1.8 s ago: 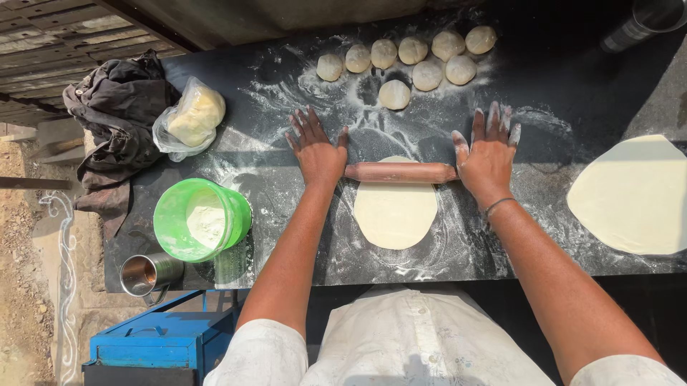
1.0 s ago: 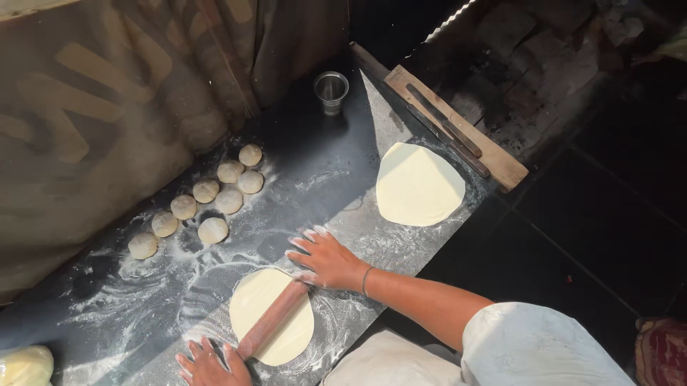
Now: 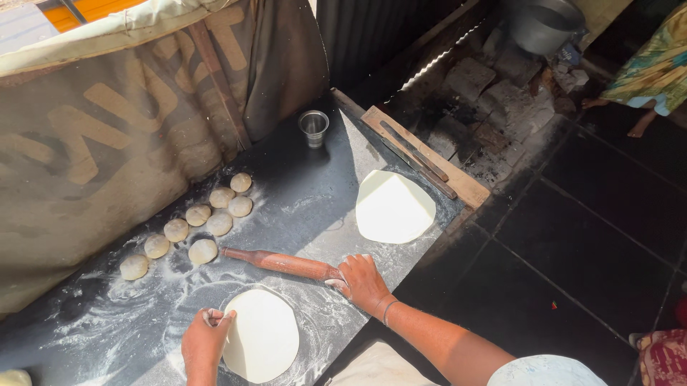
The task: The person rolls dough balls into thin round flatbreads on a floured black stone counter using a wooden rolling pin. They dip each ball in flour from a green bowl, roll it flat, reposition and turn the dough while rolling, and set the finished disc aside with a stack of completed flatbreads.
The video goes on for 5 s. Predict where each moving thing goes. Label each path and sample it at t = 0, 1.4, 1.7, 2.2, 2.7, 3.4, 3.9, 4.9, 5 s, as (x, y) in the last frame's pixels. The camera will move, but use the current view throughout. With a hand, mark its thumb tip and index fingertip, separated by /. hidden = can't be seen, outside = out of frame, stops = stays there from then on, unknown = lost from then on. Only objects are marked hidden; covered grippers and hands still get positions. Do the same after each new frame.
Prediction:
wooden rolling pin: (292, 265) (285, 357) (256, 302) (244, 332) (264, 338) (297, 342) (306, 255) (311, 248) (311, 250)
flattened dough piece: (260, 336) (273, 339) (270, 331) (264, 335) (265, 332) (262, 329) (258, 332) (276, 338) (275, 337)
left hand: (233, 314)/(218, 320) (209, 381)/(176, 371) (180, 301)/(133, 309) (164, 375)/(121, 380) (207, 380)/(180, 374) (236, 383)/(209, 374) (232, 310)/(219, 306) (289, 364)/(287, 357) (293, 364)/(289, 358)
right hand: (331, 285)/(344, 275) (325, 333)/(316, 303) (278, 251)/(283, 226) (255, 273)/(247, 245) (287, 282)/(280, 262) (350, 324)/(345, 308) (336, 278)/(352, 272) (345, 275)/(360, 268) (343, 275)/(359, 268)

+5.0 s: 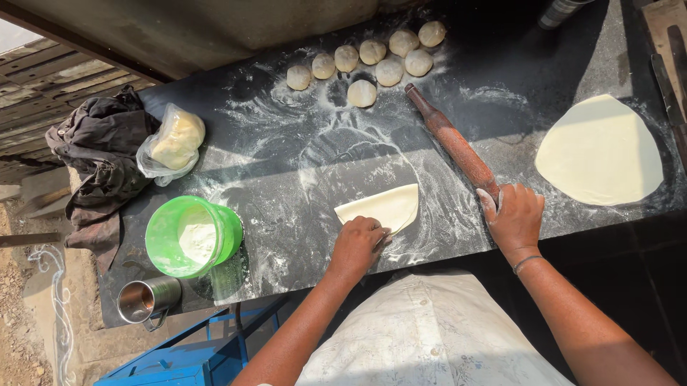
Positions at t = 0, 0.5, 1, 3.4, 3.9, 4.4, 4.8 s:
wooden rolling pin: (459, 150) (454, 153) (459, 147) hidden (313, 207) (322, 202) (323, 198)
flattened dough piece: (383, 209) (377, 211) (374, 218) hidden (400, 199) stops
left hand: (389, 240)/(387, 233) (399, 193)/(398, 183) (360, 231)/(363, 217) (383, 181)/(373, 159) (321, 217)/(311, 200) (326, 221)/(308, 201) (328, 219)/(309, 198)
right hand: (478, 194)/(498, 197) (471, 193)/(490, 197) (480, 194)/(500, 199) (388, 213)/(378, 194) (339, 199)/(324, 183) (222, 209)/(220, 206) (225, 212)/(222, 208)

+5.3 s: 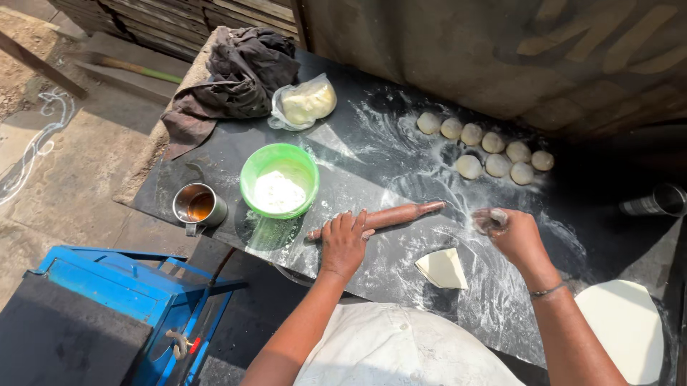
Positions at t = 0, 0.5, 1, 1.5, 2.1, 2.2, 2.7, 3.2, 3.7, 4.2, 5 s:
wooden rolling pin: (378, 220) (374, 216) (376, 216) (377, 217) (372, 218) (372, 217) (381, 230) (430, 274) (442, 248) (448, 224) (527, 273)
flattened dough piece: (443, 268) (438, 267) (443, 265) (459, 258) (460, 268) (464, 252) (445, 259) (438, 264) (444, 249) (448, 240) (444, 248)
left hand: (367, 237)/(363, 210) (362, 235)/(359, 207) (368, 233)/(360, 207) (368, 232)/(359, 208) (362, 235)/(355, 209) (362, 235)/(354, 208) (370, 246)/(364, 221) (397, 243)/(392, 220) (408, 207)/(394, 176) (417, 182)/(396, 150) (433, 308)/(438, 291)
right hand: (484, 229)/(474, 213) (448, 278)/(467, 267) (452, 268)/(462, 263) (448, 268)/(468, 245) (425, 285)/(452, 251) (427, 277)/(457, 245) (441, 269)/(460, 244) (482, 268)/(485, 281) (492, 231)/(510, 224) (499, 196)/(511, 197) (544, 312)/(516, 315)

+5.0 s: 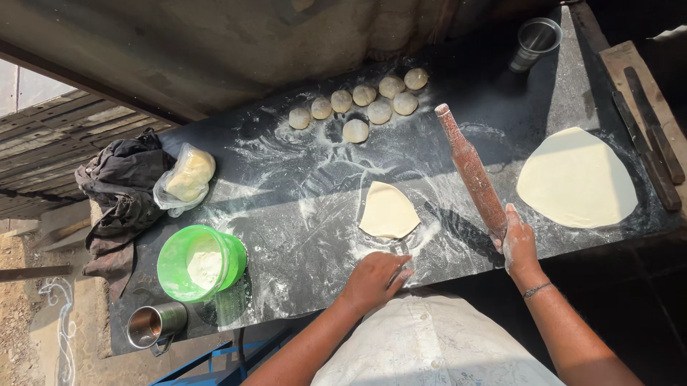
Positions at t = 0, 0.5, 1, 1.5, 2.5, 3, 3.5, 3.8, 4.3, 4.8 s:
wooden rolling pin: (477, 180) (469, 179) (466, 179) (477, 182) (380, 218) (380, 229) (387, 242) (456, 215) (466, 197) (464, 200)
flattened dough piece: (388, 211) (388, 212) (358, 233) (420, 208) (378, 228) (376, 231) (373, 222) (377, 220) (382, 218) (345, 170)
left hand: (408, 270)/(407, 250) (385, 198)/(373, 193) (377, 236)/(364, 221) (440, 224)/(422, 188) (323, 199)/(289, 184) (329, 212)/(295, 200) (337, 238)/(317, 219) (353, 214)/(338, 208) (364, 203)/(356, 200) (377, 187)/(347, 155)
right hand: (510, 206)/(492, 223) (503, 199)/(487, 221) (503, 202)/(485, 221) (512, 204)/(494, 218) (407, 167)/(422, 166) (412, 179)/(422, 159) (415, 243)/(428, 225) (470, 247)/(495, 246) (479, 232)/(511, 240) (480, 235)/(509, 242)

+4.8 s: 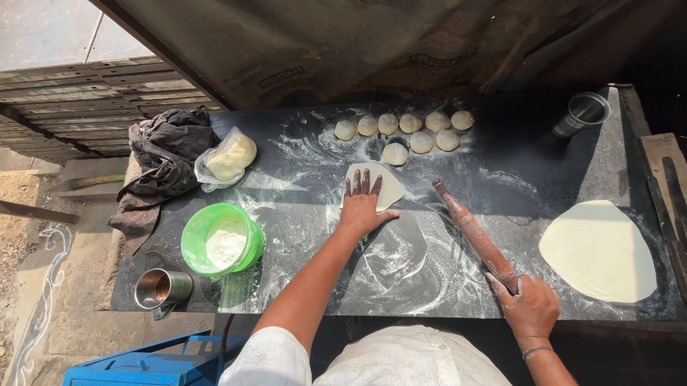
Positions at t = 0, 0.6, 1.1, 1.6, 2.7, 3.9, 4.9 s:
wooden rolling pin: (482, 244) (498, 251) (399, 289) (400, 241) (453, 250) (491, 227) (394, 281)
flattened dough piece: (374, 188) (368, 230) (399, 257) (398, 243) (397, 240) (407, 248) (401, 261)
left hand: (401, 211)/(379, 175) (398, 278)/(384, 222) (348, 253)/(330, 228) (362, 198)/(344, 170) (376, 226)/(366, 212) (418, 279)/(416, 236) (339, 282)/(331, 264)
right hand: (491, 282)/(518, 296) (519, 294)/(521, 309) (450, 277)/(460, 292) (451, 222)/(463, 210) (464, 286)/(491, 298) (508, 270)/(517, 285) (435, 249)/(446, 239)

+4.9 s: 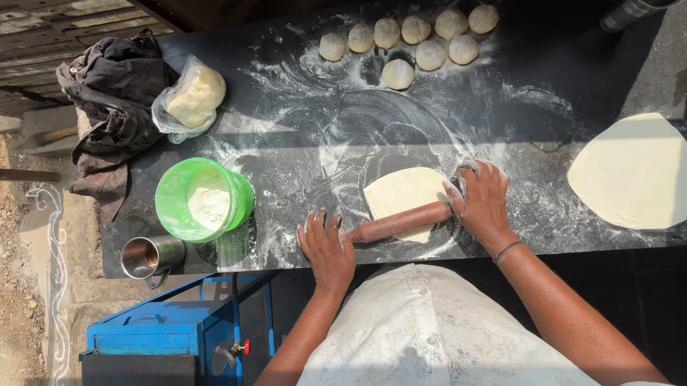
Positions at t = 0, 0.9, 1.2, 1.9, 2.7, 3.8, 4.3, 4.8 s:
wooden rolling pin: (401, 223) (400, 177) (414, 198) (409, 157) (413, 223) (438, 183) (396, 176) (390, 228)
flattened dough piece: (408, 202) (410, 194) (412, 198) (411, 189) (412, 191) (403, 195) (397, 189) (395, 185)
left hand: (342, 229)/(332, 210) (347, 170)/(319, 147) (362, 179)/(343, 155) (366, 128)/(336, 106) (373, 212)/(361, 185) (407, 210)/(368, 172) (332, 136)/(302, 115) (330, 215)/(320, 192)
right hand: (445, 186)/(457, 173) (441, 131)/(455, 103) (468, 157)/(480, 133) (460, 118)/(478, 96) (454, 230)/(470, 202) (472, 227)/(482, 210) (443, 145)/(465, 118) (437, 242)/(445, 222)

